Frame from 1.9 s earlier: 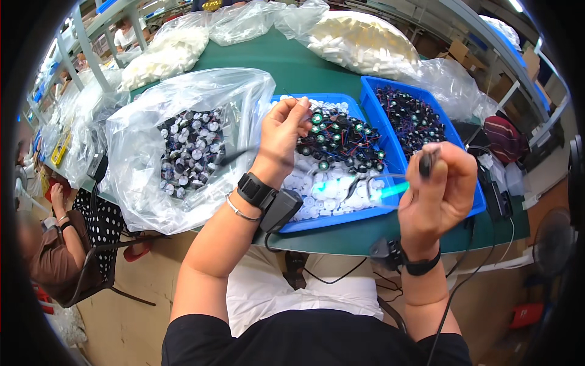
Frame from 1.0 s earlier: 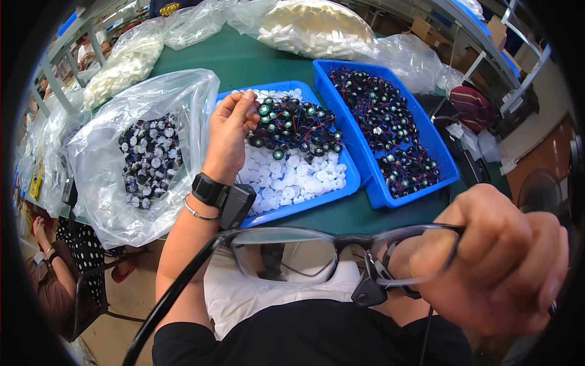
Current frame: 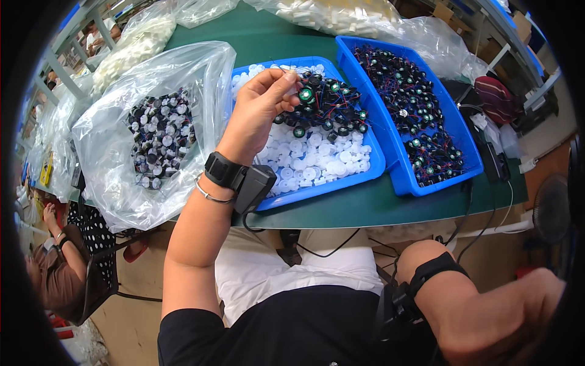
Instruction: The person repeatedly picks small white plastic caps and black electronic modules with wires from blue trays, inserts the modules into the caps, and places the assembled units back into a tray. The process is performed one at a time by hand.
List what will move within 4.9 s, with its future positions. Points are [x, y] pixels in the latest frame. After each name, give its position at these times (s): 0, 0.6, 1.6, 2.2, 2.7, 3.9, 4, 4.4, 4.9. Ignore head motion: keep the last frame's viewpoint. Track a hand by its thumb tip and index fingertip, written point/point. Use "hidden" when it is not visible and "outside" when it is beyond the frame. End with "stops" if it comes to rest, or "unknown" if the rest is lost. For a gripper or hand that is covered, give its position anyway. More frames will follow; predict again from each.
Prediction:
small white plastic cap: [294, 88] hidden [295, 84] [299, 84] [301, 84] [300, 85] [301, 85] [305, 88] [307, 89]
black wired electronic module: [306, 94] hidden [339, 105] stops
left hand: [290, 73]/[295, 80] [287, 74]/[293, 78] [286, 77]/[301, 73] [290, 76]/[301, 74] [293, 77]/[302, 74] [291, 77]/[302, 77] [291, 77]/[302, 76] [296, 80]/[305, 79] [299, 82]/[307, 81]

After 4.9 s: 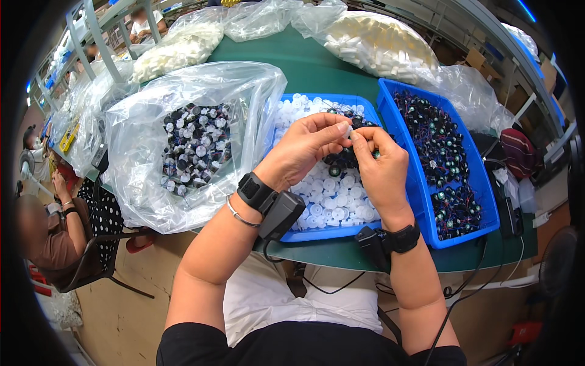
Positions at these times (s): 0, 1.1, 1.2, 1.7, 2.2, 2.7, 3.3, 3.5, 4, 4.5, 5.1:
black wired electronic module: [376, 153] [373, 150] [375, 151] [378, 151] [375, 153] [375, 153] [377, 155] [370, 152] [370, 149] [364, 145] [365, 148]

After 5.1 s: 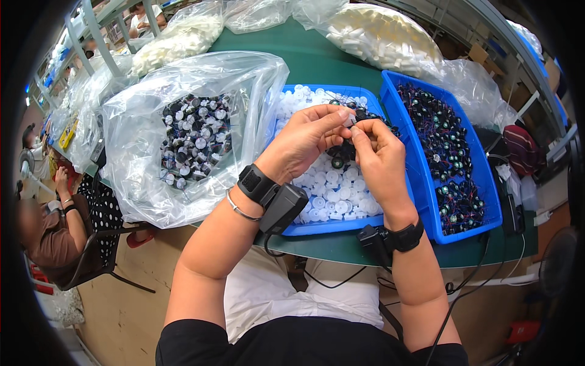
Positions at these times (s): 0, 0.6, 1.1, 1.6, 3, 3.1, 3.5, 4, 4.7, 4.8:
small white plastic cap: [349, 119] [348, 119] [351, 122] [353, 124] [352, 123] [353, 124] [360, 125] [336, 165] [351, 283] [351, 285]
black wired electronic module: [369, 140] [373, 143] [376, 144] [372, 142] hidden hidden hidden [328, 171] [346, 283] [344, 285]
left hand: [344, 112]/[352, 114] [342, 111]/[351, 113] [344, 113]/[353, 116] [348, 118]/[354, 119] [355, 130]/[351, 104] [357, 133]/[355, 105] [361, 141]/[361, 112] [314, 159]/[330, 154] [342, 289]/[352, 271] [342, 290]/[352, 273]
right hand: [354, 131]/[352, 134] [355, 130]/[351, 131] [358, 131]/[359, 133] [359, 132]/[360, 134] [354, 127]/[355, 118] [356, 125]/[357, 122] [367, 122]/[370, 120] [346, 157]/[356, 156] [359, 284]/[364, 284] [360, 285]/[364, 285]

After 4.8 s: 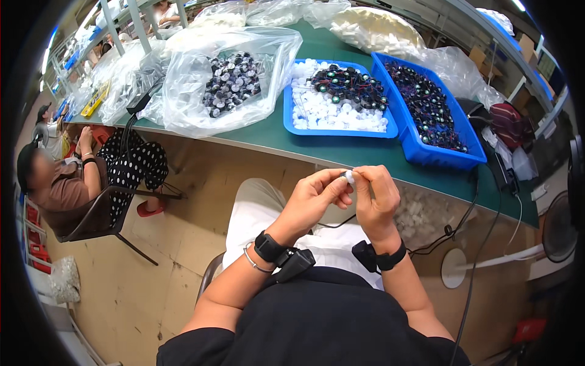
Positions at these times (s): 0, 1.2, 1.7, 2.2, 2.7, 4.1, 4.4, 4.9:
small white plastic cap: [350, 176] [331, 201] [333, 206] [333, 209] [326, 204] [327, 210] [323, 208] [322, 214]
black wired electronic module: [345, 176] [324, 202] [327, 207] [328, 210] [320, 205] [323, 210] [321, 211] [323, 217]
left hand: [343, 181]/[351, 174] [324, 211]/[326, 195] [326, 216]/[329, 199] [327, 218]/[328, 203] [321, 211]/[325, 203] [324, 216]/[326, 210] [315, 207]/[325, 215] [315, 207]/[325, 219]
right hand: [357, 171]/[360, 170] [335, 195]/[328, 198] [337, 200]/[331, 205] [335, 203]/[335, 209] [334, 202]/[329, 201] [331, 210]/[329, 209] [322, 216]/[324, 202] [320, 223]/[324, 213]

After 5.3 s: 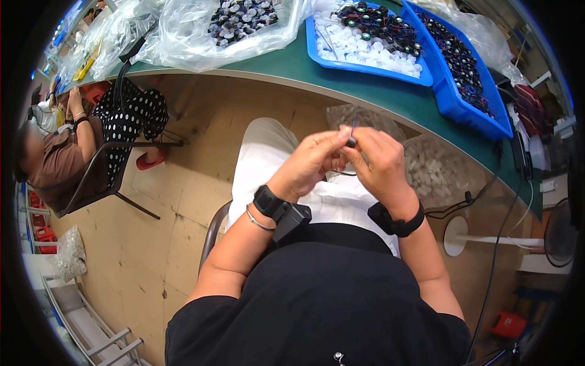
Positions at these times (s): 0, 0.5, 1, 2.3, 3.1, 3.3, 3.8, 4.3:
small white plastic cap: hidden hidden hidden [358, 31] [353, 136] [349, 139] [346, 140] [342, 141]
left hand: [344, 128]/[356, 144] [297, 9]/outside [348, 48]/[349, 39] [360, 38]/[357, 28] [348, 136]/[357, 127] [343, 136]/[353, 127] [337, 135]/[349, 129] [337, 137]/[344, 135]
right hand: [343, 149]/[350, 129] [374, 45]/[369, 36] [367, 33]/[374, 32] [402, 79]/[393, 77] [364, 136]/[368, 135] [361, 142]/[364, 141] [364, 155]/[367, 156] [366, 155]/[369, 156]

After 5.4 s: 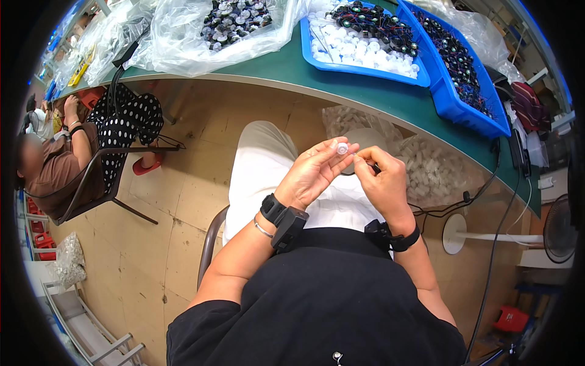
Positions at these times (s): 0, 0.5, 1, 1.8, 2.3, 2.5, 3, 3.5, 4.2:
black wired electronic module: [376, 168] [374, 169] [373, 168] [369, 164] [361, 160] hidden hidden hidden [368, 162]

